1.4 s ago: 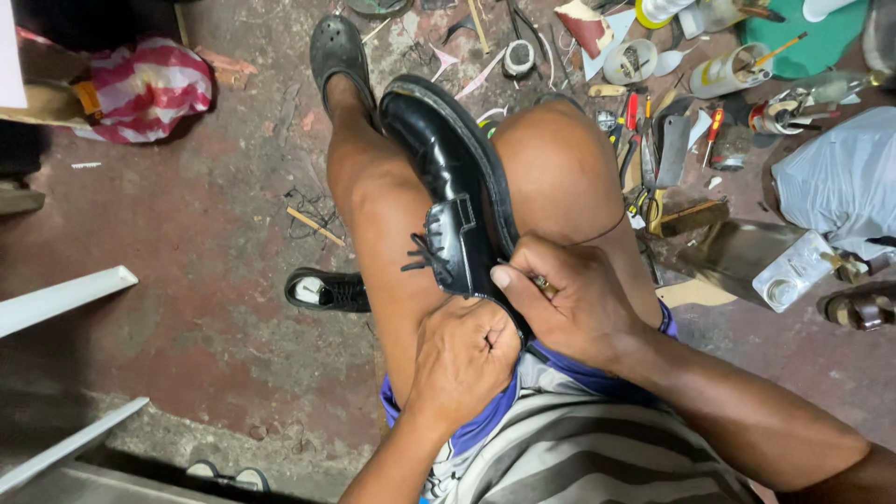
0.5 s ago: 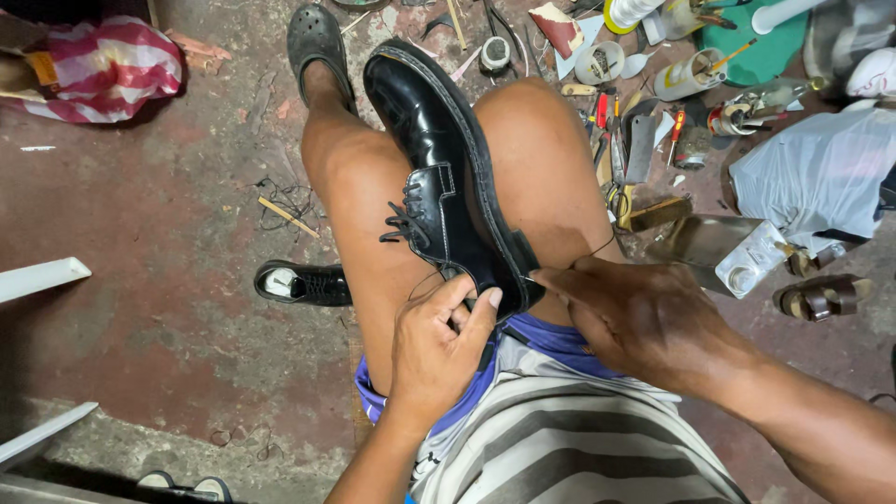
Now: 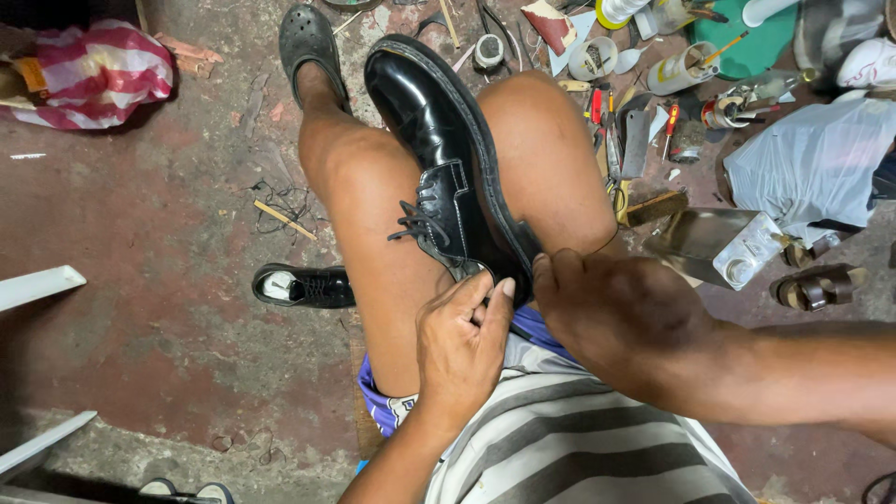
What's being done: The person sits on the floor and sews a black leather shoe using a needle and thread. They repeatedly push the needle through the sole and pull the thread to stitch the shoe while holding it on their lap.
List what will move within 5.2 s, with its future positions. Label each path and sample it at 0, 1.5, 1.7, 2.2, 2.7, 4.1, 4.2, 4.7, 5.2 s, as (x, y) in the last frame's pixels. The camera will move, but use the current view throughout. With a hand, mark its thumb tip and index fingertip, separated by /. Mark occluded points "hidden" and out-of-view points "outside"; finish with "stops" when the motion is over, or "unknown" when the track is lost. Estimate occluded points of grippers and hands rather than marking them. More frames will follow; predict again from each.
stitching awl needle: hidden (520, 270) (557, 268) (566, 270) (530, 277) hidden hidden (600, 238) (596, 271)
black sewing thread: (608, 241) hidden (410, 311) (377, 315) hidden (606, 226) (609, 227) (562, 257) (584, 251)
left hand: (508, 283)/(493, 310) (476, 298)/(471, 310) (351, 331)/(358, 328) (468, 317)/(467, 314) (469, 280)/(469, 308) (469, 291)/(457, 307) (471, 291)/(459, 306) (471, 287)/(469, 282) (561, 293)/(549, 269)
right hand: (576, 312)/(565, 280) (533, 284)/(541, 273) (549, 279)/(566, 271) (548, 283)/(560, 276) (548, 292)/(562, 280) (556, 304)/(548, 272) (552, 306)/(548, 266) (582, 263)/(648, 235) (584, 292)/(632, 263)

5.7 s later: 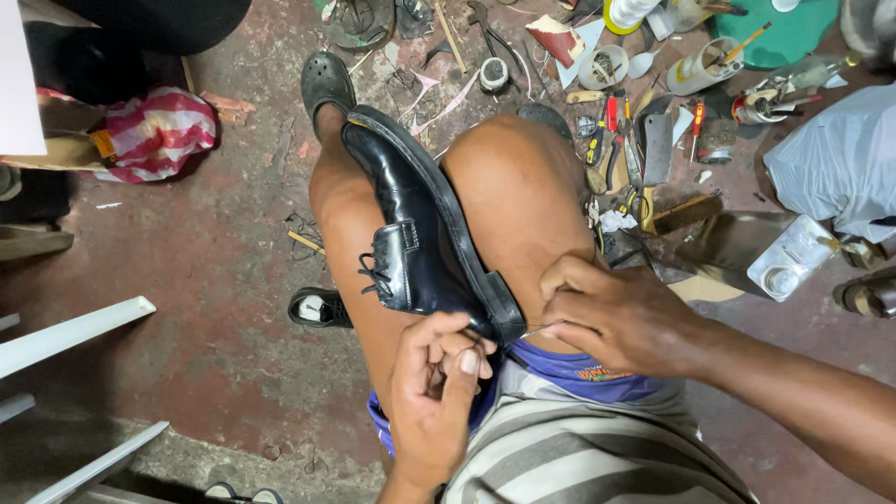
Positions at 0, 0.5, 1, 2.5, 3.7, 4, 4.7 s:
stitching awl needle: (539, 328) hidden hidden hidden (518, 288) (486, 298) (594, 213)
black sewing thread: (515, 336) (531, 343) (540, 256) (552, 258) (552, 240) (558, 250) (545, 304)
left hand: (476, 349)/(470, 316) (534, 351)/(471, 267) (530, 340)/(457, 258) (466, 327)/(446, 342) (465, 324)/(437, 347) (468, 329)/(439, 365) (479, 329)/(455, 349)
right hand: (552, 332)/(559, 315) (542, 294)/(552, 284) (625, 286)/(600, 250) (573, 352)/(540, 255) (496, 304)/(513, 314) (460, 309)/(480, 312) (609, 236)/(593, 243)

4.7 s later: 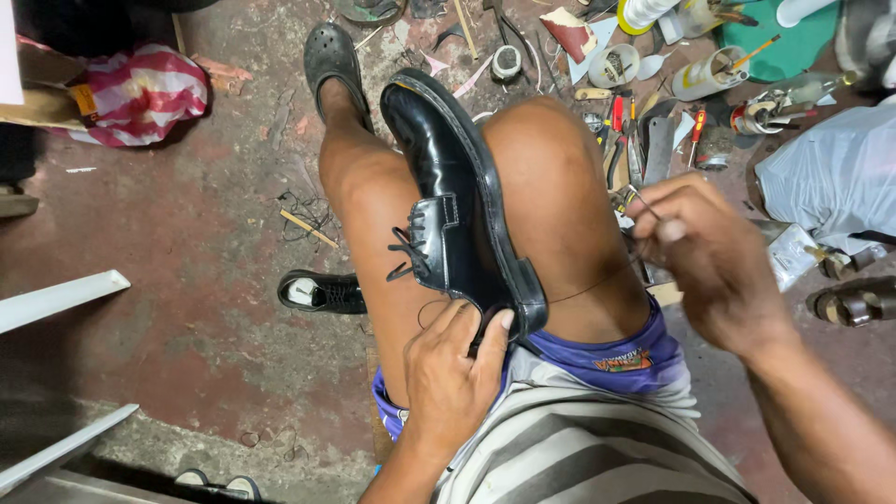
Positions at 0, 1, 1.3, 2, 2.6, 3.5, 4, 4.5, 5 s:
stitching awl needle: (638, 202) hidden hidden (530, 283) (533, 289) (526, 299) (557, 282) (589, 264) (623, 245)
black sewing thread: (581, 293) (592, 244) (595, 249) (608, 229) (430, 326) (612, 240) (609, 234) (589, 252) (566, 272)
left hand: (507, 315)/(481, 336) (516, 306)/(491, 327) (512, 306)/(492, 325) (507, 304)/(481, 337) (372, 354)/(386, 356) (455, 312)/(467, 317) (474, 308)/(461, 327) (484, 310)/(472, 324) (460, 325)/(449, 309)
right hand: (654, 226)/(634, 233) (580, 326)/(554, 279) (562, 313)/(547, 278) (568, 303)/(552, 290) (550, 301)/(553, 284) (539, 311)/(558, 301) (559, 313)/(553, 301) (552, 300)/(569, 280) (592, 272)/(665, 247)

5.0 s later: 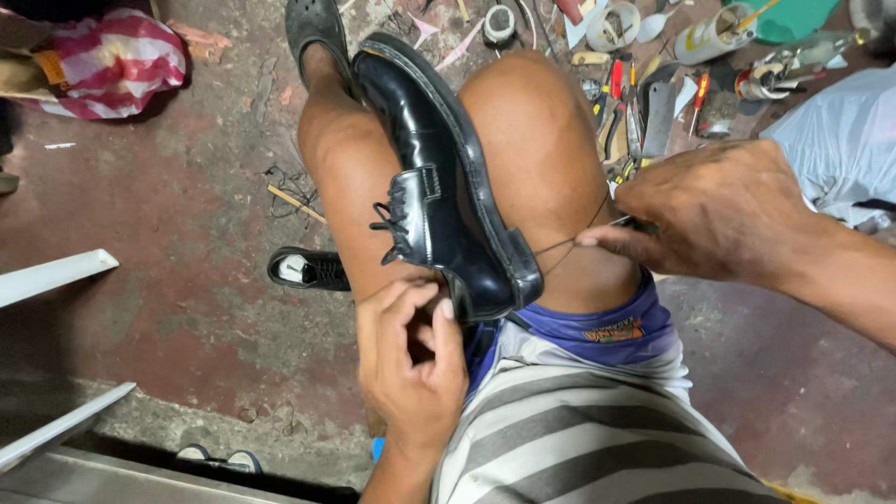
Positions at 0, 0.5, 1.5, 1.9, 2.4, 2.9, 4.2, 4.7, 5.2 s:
stitching awl needle: (616, 223) (559, 290) (545, 294) (540, 296) (546, 278) (536, 268) hidden (531, 270) (537, 240)
black sewing thread: (557, 249) (564, 252) (573, 224) (572, 189) (572, 197) (411, 318) (595, 174) (578, 195) (580, 182)
left hand: (451, 303)/(439, 286) (520, 277)/(514, 275) (550, 314)/(481, 224) (531, 307)/(485, 232) (462, 295)/(444, 319) (363, 323)/(359, 322) (482, 290)/(471, 296) (486, 302)/(471, 327) (493, 276)/(473, 298)
right hand: (584, 250)/(658, 224) (569, 304)/(594, 261) (770, 69)/(780, 61) (584, 294)/(559, 257) (517, 334)/(518, 250) (504, 317)/(501, 243) (570, 241)/(578, 258) (495, 271)/(516, 282) (543, 238)/(544, 248)

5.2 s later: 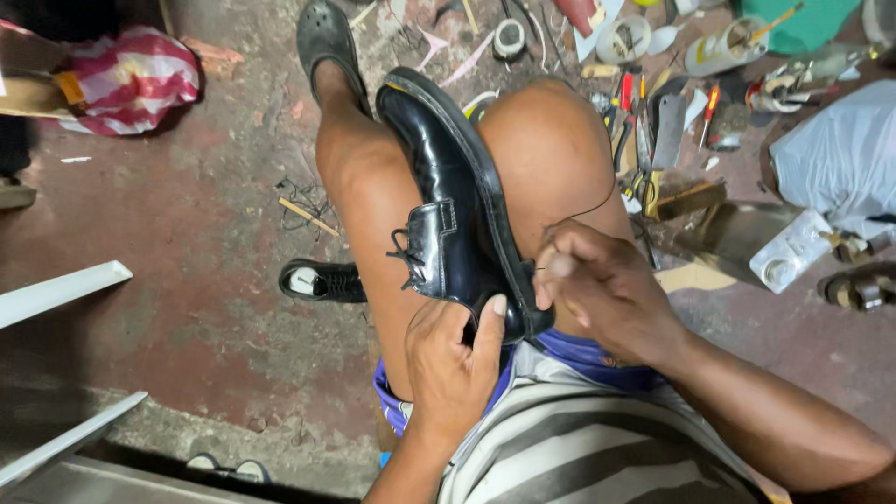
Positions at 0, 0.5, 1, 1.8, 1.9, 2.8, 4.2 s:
black leather lace-up shoe: (455, 207) (458, 206) (450, 206) (456, 214) (456, 218) (462, 219) (443, 230)
stitching awl needle: (546, 267) (557, 296) hidden hidden hidden (533, 306) hidden
black sewing thread: (591, 209) (630, 246) (615, 253) (625, 245) (625, 246) (351, 369) hidden
left hand: (502, 304)/(481, 326) (509, 308)/(493, 342) (508, 308)/(493, 339) (502, 311)/(485, 350) (503, 312)/(489, 351) (430, 376)/(426, 358) (459, 319)/(452, 345)
right hand: (553, 266)/(554, 276) (610, 321)/(576, 286) (585, 337)/(551, 286) (582, 323)/(551, 298) (575, 326)/(544, 301) (547, 313)/(554, 299) (542, 337)/(531, 309)

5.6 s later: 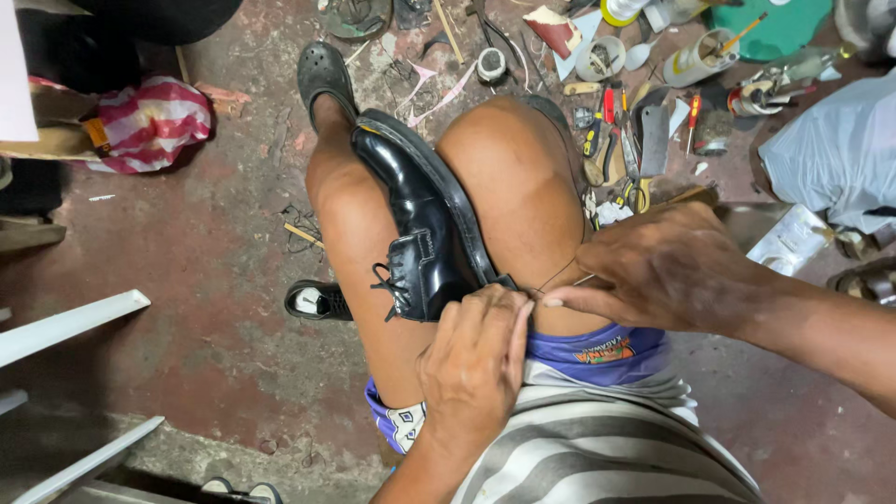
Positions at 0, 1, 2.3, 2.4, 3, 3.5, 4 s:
black leather lace-up shoe: (427, 224) (431, 228) (439, 230) stops
stitching awl needle: (581, 280) hidden (529, 305) (525, 307) (546, 303) (565, 300) (534, 293)
black sewing thread: (557, 274) (551, 240) (416, 347) (412, 351) (558, 269) (584, 234) (574, 241)
left hand: (524, 307)/(514, 296) (538, 339)/(461, 254) (369, 356)/(358, 400) (334, 362)/(329, 396) (468, 329)/(456, 347) (452, 339)/(448, 336) (474, 335)/(466, 339)
right hand: (562, 310)/(596, 277) (617, 202)/(631, 181) (489, 348)/(493, 275) (487, 351)/(491, 278) (579, 351)/(552, 256) (551, 316)/(566, 310) (505, 300)/(525, 310)

